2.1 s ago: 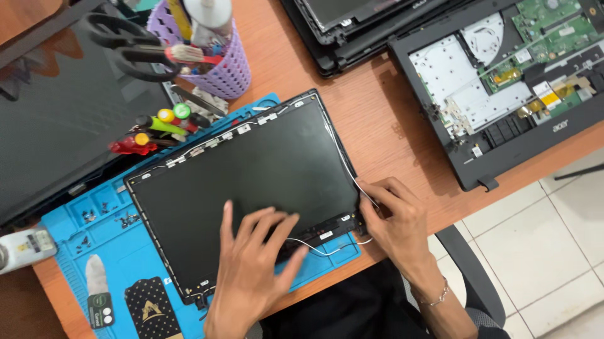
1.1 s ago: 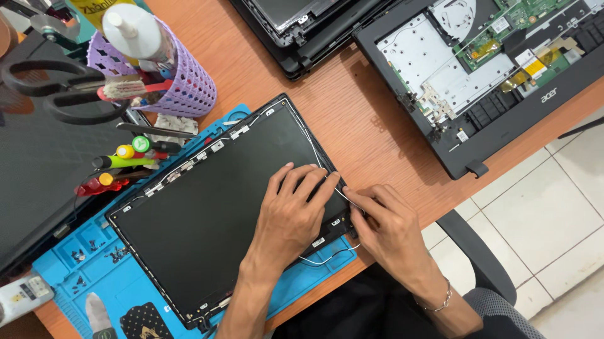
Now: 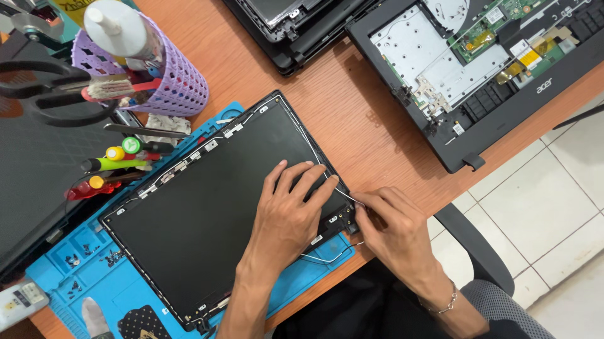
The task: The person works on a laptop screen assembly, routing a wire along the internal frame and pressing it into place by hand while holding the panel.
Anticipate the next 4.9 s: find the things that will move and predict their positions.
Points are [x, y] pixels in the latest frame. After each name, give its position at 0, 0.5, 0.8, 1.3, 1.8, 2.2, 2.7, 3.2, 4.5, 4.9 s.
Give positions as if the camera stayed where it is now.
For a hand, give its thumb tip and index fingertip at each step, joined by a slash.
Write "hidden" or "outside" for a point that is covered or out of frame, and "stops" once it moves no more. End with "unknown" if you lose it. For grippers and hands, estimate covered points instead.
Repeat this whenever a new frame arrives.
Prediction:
thin white and black antenna wire pair: [343, 194] [342, 196] [346, 197] [350, 198] [350, 201] [352, 205] [354, 205] [358, 208] [351, 201] [352, 204]
left hand: [315, 202]/[332, 179] [321, 206]/[338, 184] [323, 208]/[339, 185] [329, 216]/[346, 192] [331, 213]/[346, 193] [330, 217]/[346, 196] [331, 219]/[350, 199] [336, 222]/[353, 207] [355, 232]/[355, 205] [367, 244]/[355, 212]
right hand: [358, 207]/[355, 194] [356, 210]/[352, 196] [360, 207]/[360, 195] [360, 208]/[360, 197] [360, 218]/[358, 202] [365, 224]/[365, 209] [369, 222]/[368, 210] [369, 221]/[369, 208] [361, 202]/[363, 200] [361, 202]/[362, 199]

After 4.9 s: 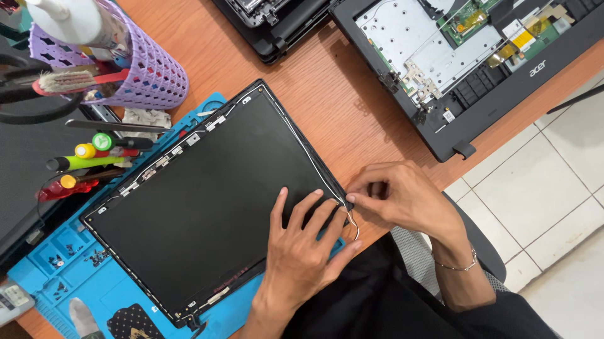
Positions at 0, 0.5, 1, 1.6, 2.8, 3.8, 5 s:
thin white and black antenna wire pair: [342, 201] [344, 202] [345, 204] [343, 202] [337, 201] [317, 201] [345, 203]
left hand: [357, 242]/[344, 210] [351, 233]/[344, 218] [351, 242]/[347, 232] [333, 213]/[338, 192] [333, 214]/[338, 201] [354, 230]/[332, 210] [334, 240]/[327, 243]

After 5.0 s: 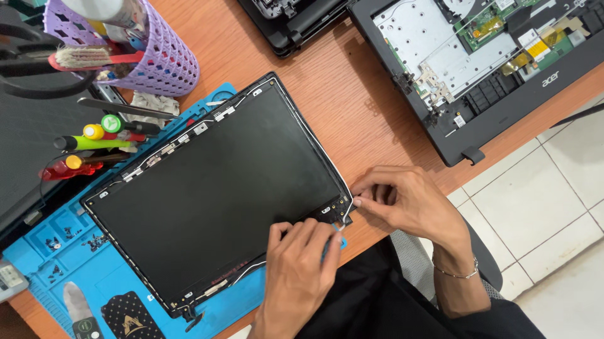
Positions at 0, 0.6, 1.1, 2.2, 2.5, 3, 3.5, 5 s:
left hand: [339, 236]/[332, 238] [348, 227]/[342, 227] [337, 224]/[330, 230] [344, 221]/[340, 214] [344, 223]/[342, 209] [333, 222]/[348, 203] [348, 204]/[346, 197] [345, 210]/[342, 201]

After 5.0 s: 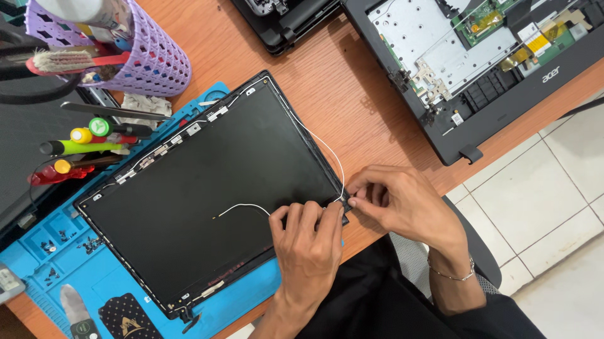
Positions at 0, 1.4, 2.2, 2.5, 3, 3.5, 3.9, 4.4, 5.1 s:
left hand: [340, 213]/[338, 204] [330, 213]/[330, 203] [331, 218]/[330, 210] [331, 219]/[332, 210] [329, 221]/[335, 209] [328, 222]/[330, 209] [329, 224]/[335, 209] [324, 233]/[323, 222] [332, 243]/[327, 239]

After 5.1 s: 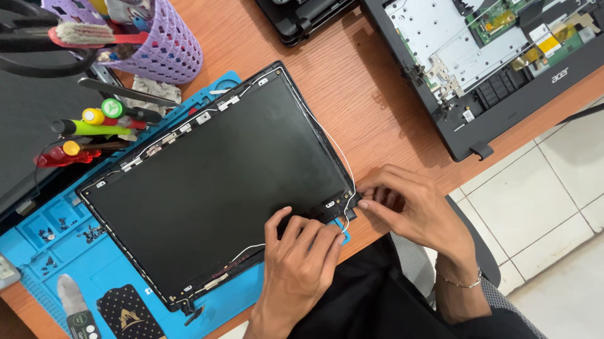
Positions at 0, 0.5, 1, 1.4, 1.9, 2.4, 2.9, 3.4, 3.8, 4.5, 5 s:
thin white and black antenna wire pair: [354, 188] [348, 177] [339, 159] [330, 146] [335, 144] [338, 141] [333, 145] [331, 150] [329, 150] [335, 151] [337, 160]
left hand: [341, 237]/[336, 233] [344, 246]/[341, 227] [293, 148]/[296, 110] [294, 139]/[303, 108] [288, 140]/[300, 108] [291, 145]/[307, 114] [291, 143]/[309, 117] [294, 143]/[314, 124] [299, 149]/[313, 128] [296, 154]/[318, 134] [300, 166]/[325, 148]
right hand: [360, 206]/[362, 193] [345, 169]/[347, 151] [334, 152]/[331, 138] [334, 153]/[329, 140] [340, 149]/[335, 138] [343, 145]/[337, 132] [339, 150]/[334, 137] [335, 156]/[329, 141] [335, 160]/[329, 144] [344, 160]/[341, 151] [345, 173]/[339, 160]

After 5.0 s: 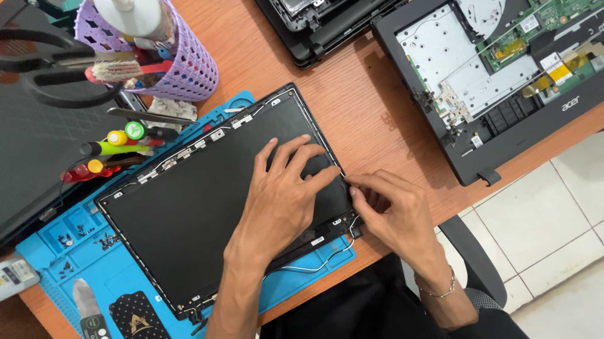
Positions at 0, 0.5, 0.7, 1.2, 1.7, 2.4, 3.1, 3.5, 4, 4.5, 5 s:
thin white and black antenna wire pair: [345, 181] [354, 194] [352, 196] [351, 197] [350, 196] [355, 198] [356, 196] [360, 201] stops
left hand: [310, 186]/[334, 170] [315, 186]/[340, 174] [318, 189]/[342, 178] [317, 193]/[342, 177] [320, 191]/[341, 178] [318, 192]/[342, 179] [320, 195]/[345, 187] [322, 206]/[353, 192] [320, 209]/[350, 195] [324, 211]/[354, 199] [329, 212]/[354, 200]
right hand: [353, 192]/[348, 180] [362, 213]/[359, 197] [361, 215]/[355, 199] [362, 212]/[356, 196] [361, 218]/[352, 195] [361, 215]/[358, 197] [365, 211]/[364, 199] [367, 215]/[367, 193] [363, 216]/[365, 205] stops

